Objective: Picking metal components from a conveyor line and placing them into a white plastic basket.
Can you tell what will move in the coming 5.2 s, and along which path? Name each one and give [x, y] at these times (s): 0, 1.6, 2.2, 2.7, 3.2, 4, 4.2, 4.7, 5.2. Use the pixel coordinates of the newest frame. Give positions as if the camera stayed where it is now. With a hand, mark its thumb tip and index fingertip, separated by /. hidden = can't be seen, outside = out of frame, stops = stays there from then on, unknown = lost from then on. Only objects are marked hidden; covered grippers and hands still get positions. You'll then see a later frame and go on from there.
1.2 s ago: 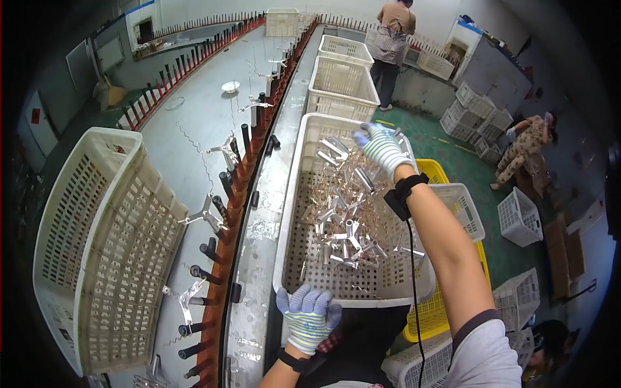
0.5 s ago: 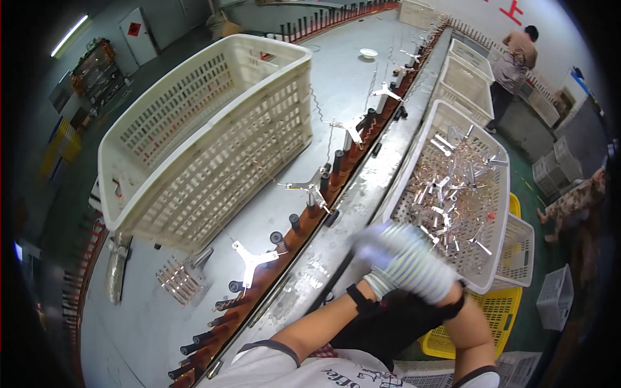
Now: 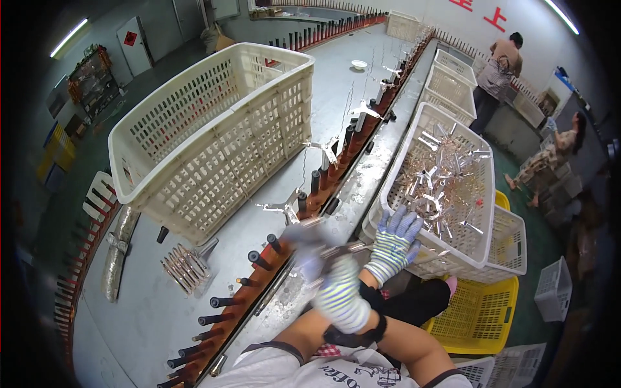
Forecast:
bunch of silver three-pronged metal parts: [315, 247] [458, 190] [495, 142] hidden hidden hidden hidden hidden hidden
bunch of silver three-pronged metal parts: hidden [272, 207] [279, 204] [302, 229] [272, 217] [290, 205] [304, 204] [314, 204] [347, 200]
bunch of silver three-pronged metal parts: hidden [335, 145] [335, 145] [335, 145] [332, 147] [352, 151] [390, 143] [458, 108] hidden
left hand: [418, 245]/[423, 220] [292, 206]/[287, 192] [290, 217]/[282, 202] [312, 226]/[302, 209] [268, 229]/[280, 217] [309, 209]/[300, 194] [318, 206]/[308, 192] [322, 199]/[316, 191] [364, 199]/[351, 191]
right hand: [308, 259]/[296, 238] [459, 189]/[456, 182] [507, 153]/[507, 151] [467, 169]/[465, 153] [338, 167]/[340, 151] [361, 152]/[353, 149] [375, 142]/[375, 141] [441, 119]/[441, 114] [461, 118]/[457, 114]

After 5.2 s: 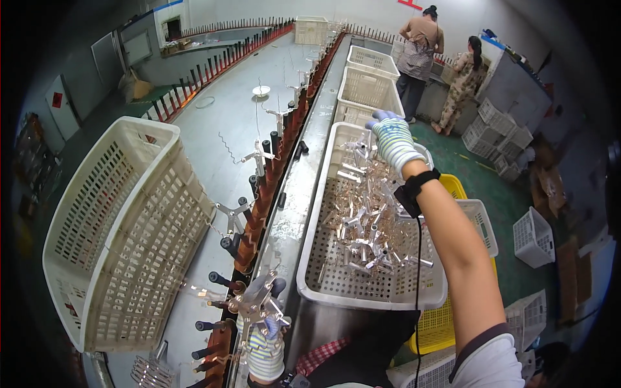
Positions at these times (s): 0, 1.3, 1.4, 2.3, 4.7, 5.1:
bunch of silver three-pronged metal parts: [232, 214] [192, 335] [187, 351] [214, 295] [459, 242] [350, 253]
left hand: [268, 305]/[258, 285] [203, 339]/[193, 327] [193, 350]/[185, 336] [219, 294]/[205, 286] [319, 268]/[322, 246] [258, 312]/[225, 292]
right hand: [378, 135]/[371, 131] [400, 172]/[398, 155] [397, 176]/[397, 147] [349, 282]/[351, 259] [468, 256]/[467, 237] [365, 259]/[361, 253]

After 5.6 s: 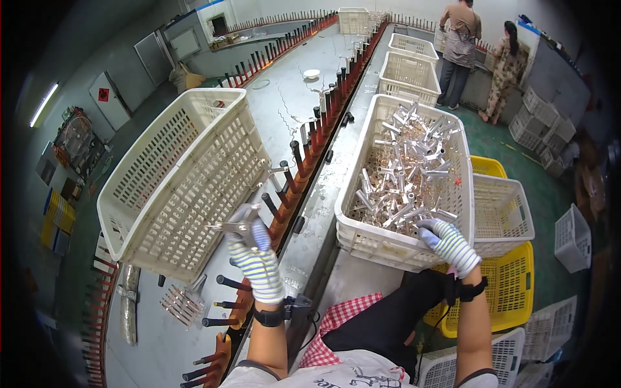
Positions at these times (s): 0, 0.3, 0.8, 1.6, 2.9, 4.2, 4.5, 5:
bunch of silver three-pronged metal parts: [241, 225] [252, 210] [280, 189] [277, 166] [272, 149] [293, 139] [302, 110] hidden
left hand: [258, 221]/[250, 210] [269, 205]/[258, 199] [282, 185]/[276, 180] [286, 158]/[283, 148] [280, 143]/[281, 140] [301, 133]/[297, 128] [317, 126]/[316, 110] [411, 180]/[433, 161]

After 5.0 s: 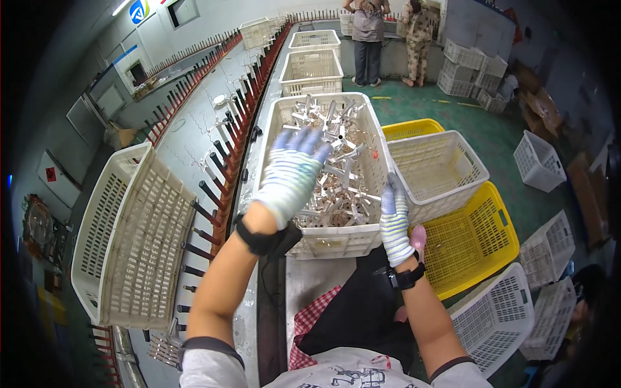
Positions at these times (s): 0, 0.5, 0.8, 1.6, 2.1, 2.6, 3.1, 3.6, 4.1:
bunch of silver three-pronged metal parts: hidden [195, 197] [185, 220] [193, 187] [199, 205] [214, 134] hidden hidden hidden
bunch of silver three-pronged metal parts: hidden hidden hidden hidden hidden hidden [182, 221] [177, 257] [175, 298]
bunch of silver three-pronged metal parts: hidden hidden hidden hidden hidden hidden hidden [194, 192] [191, 230]
left hand: [310, 173]/[326, 148] [227, 222]/[204, 215] [192, 212]/[183, 209] [202, 185]/[197, 182] [207, 201]/[205, 197] [217, 150]/[209, 135] [301, 193]/[302, 163] [189, 251]/[180, 247] [201, 294]/[187, 279]
right hand: [386, 191]/[391, 178] [357, 202]/[360, 181] [361, 206]/[364, 189] [364, 207]/[367, 190] [362, 208]/[366, 191] [360, 207]/[364, 190] [360, 207]/[365, 190] [338, 216]/[340, 196] [195, 244]/[196, 228]

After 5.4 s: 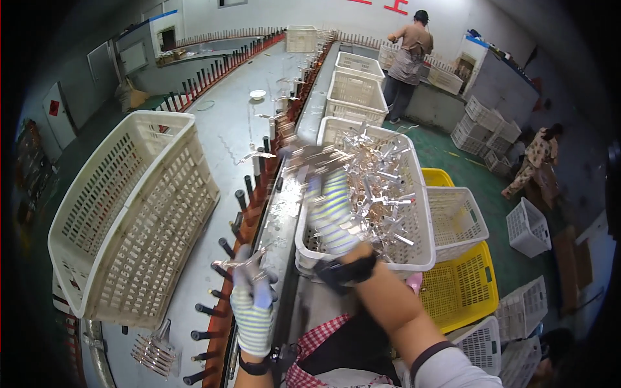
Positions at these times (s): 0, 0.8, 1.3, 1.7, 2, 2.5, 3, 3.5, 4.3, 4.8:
bunch of silver three-pronged metal parts: [312, 160] [400, 161] hidden hidden hidden hidden hidden hidden hidden hidden
bunch of silver three-pronged metal parts: hidden [237, 208] [207, 250] [211, 300] [191, 300] [195, 284] [169, 324] [313, 261] hidden hidden
bunch of silver three-pronged metal parts: hidden [265, 152] [265, 152] [226, 227] [267, 203] [238, 219] [189, 291] [435, 205] [387, 191] hidden
bunch of silver three-pronged metal parts: hidden hidden hidden hidden hidden hidden hidden [234, 248] [234, 248] [211, 297]
left hand: [258, 272]/[261, 263] [322, 259]/[304, 234] [219, 248]/[204, 238] [222, 286]/[210, 271] [214, 293]/[197, 278] [209, 285]/[200, 269] [180, 322]/[178, 307] [322, 272]/[308, 240] [215, 323]/[187, 317] [212, 284]/[203, 276]
right hand: [312, 175]/[303, 162] [416, 160]/[418, 159] [407, 184]/[401, 170] [238, 246]/[237, 227] [253, 215]/[251, 206] [240, 223]/[237, 210] [199, 308]/[187, 292] [435, 214]/[428, 208] [387, 210]/[389, 197] [383, 241]/[394, 218]

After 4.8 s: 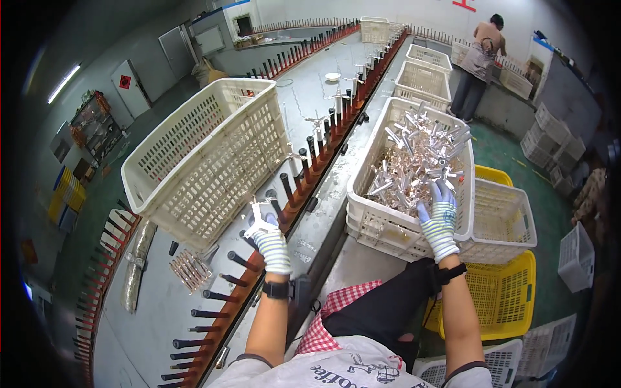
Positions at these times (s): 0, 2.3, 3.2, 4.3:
bunch of silver three-pronged metal parts: hidden [315, 142] [436, 128] hidden
silver three-pronged metal part: hidden hidden [298, 155] [264, 179]
left hand: [263, 219]/[257, 210] [276, 218]/[279, 209] [354, 205]/[334, 179] [280, 178]/[271, 170]
right hand: [421, 204]/[433, 183] [316, 143]/[308, 137] [428, 140]/[431, 137] [343, 207]/[345, 186]

